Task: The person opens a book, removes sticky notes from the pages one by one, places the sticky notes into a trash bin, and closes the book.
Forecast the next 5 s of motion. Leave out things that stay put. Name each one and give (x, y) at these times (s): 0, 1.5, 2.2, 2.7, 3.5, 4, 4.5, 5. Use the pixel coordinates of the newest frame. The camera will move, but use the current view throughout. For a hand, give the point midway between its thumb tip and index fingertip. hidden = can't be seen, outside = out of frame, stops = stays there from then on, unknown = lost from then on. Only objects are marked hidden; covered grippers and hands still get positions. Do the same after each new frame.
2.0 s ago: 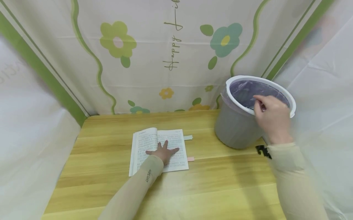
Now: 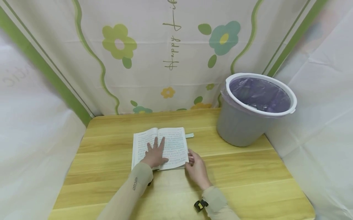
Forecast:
left hand: (165, 149) (124, 144) (150, 146) (161, 154) (167, 158) stops
right hand: (188, 157) (152, 172) (153, 174) (171, 160) (171, 153) (172, 154) (172, 155) (174, 152)

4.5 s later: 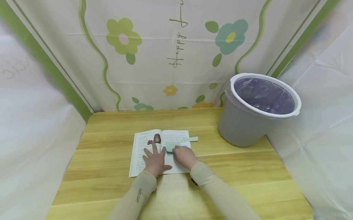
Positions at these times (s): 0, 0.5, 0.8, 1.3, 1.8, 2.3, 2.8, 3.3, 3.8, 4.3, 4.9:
square pale green sticky note: (171, 147) (172, 146) (172, 145) (172, 144) (173, 143) (173, 141) (175, 138) (178, 134) (185, 130) (198, 123) (222, 111)
right hand: (174, 154) (175, 151) (176, 150) (176, 147) (177, 145) (177, 143) (179, 139) (184, 134) (191, 130) (205, 124) (232, 112)

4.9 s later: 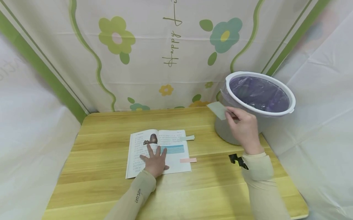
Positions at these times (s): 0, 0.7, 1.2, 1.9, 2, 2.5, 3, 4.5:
square pale green sticky note: (217, 110) (250, 91) (255, 88) hidden hidden hidden hidden hidden
right hand: (227, 111) (263, 90) (265, 86) (264, 93) (264, 93) (257, 91) (219, 127) (189, 162)

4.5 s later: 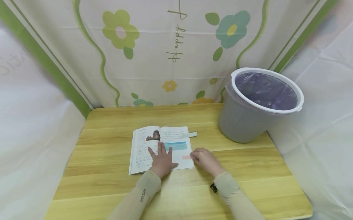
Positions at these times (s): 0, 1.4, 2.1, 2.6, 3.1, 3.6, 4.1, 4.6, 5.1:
pink sticky note strip: (188, 157) (186, 157) (187, 157) (187, 155) (195, 139) (221, 110) (252, 88) (260, 86) hidden
right hand: (192, 159) (191, 160) (191, 158) (192, 156) (200, 140) (231, 111) (264, 89) (272, 87) (271, 90)

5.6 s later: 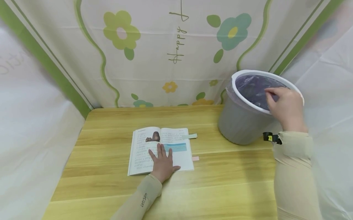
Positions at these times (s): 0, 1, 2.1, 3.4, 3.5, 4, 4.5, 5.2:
pale green sticky note strip: (190, 136) (190, 136) (186, 140) (187, 136) (187, 134) (199, 123) (216, 102) (257, 85)
right hand: (268, 90) (207, 133) (189, 142) (188, 137) (189, 135) (196, 123) (222, 103) (265, 86)

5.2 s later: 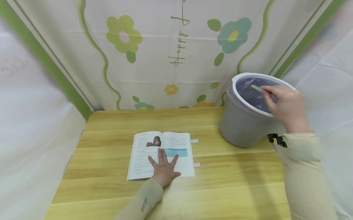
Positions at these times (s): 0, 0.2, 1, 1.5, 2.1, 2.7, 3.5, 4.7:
pale green sticky note strip: (257, 88) (259, 90) (258, 97) hidden hidden hidden hidden hidden
right hand: (265, 89) (267, 91) (266, 97) (268, 96) (247, 112) (201, 157) (194, 163) (185, 163)

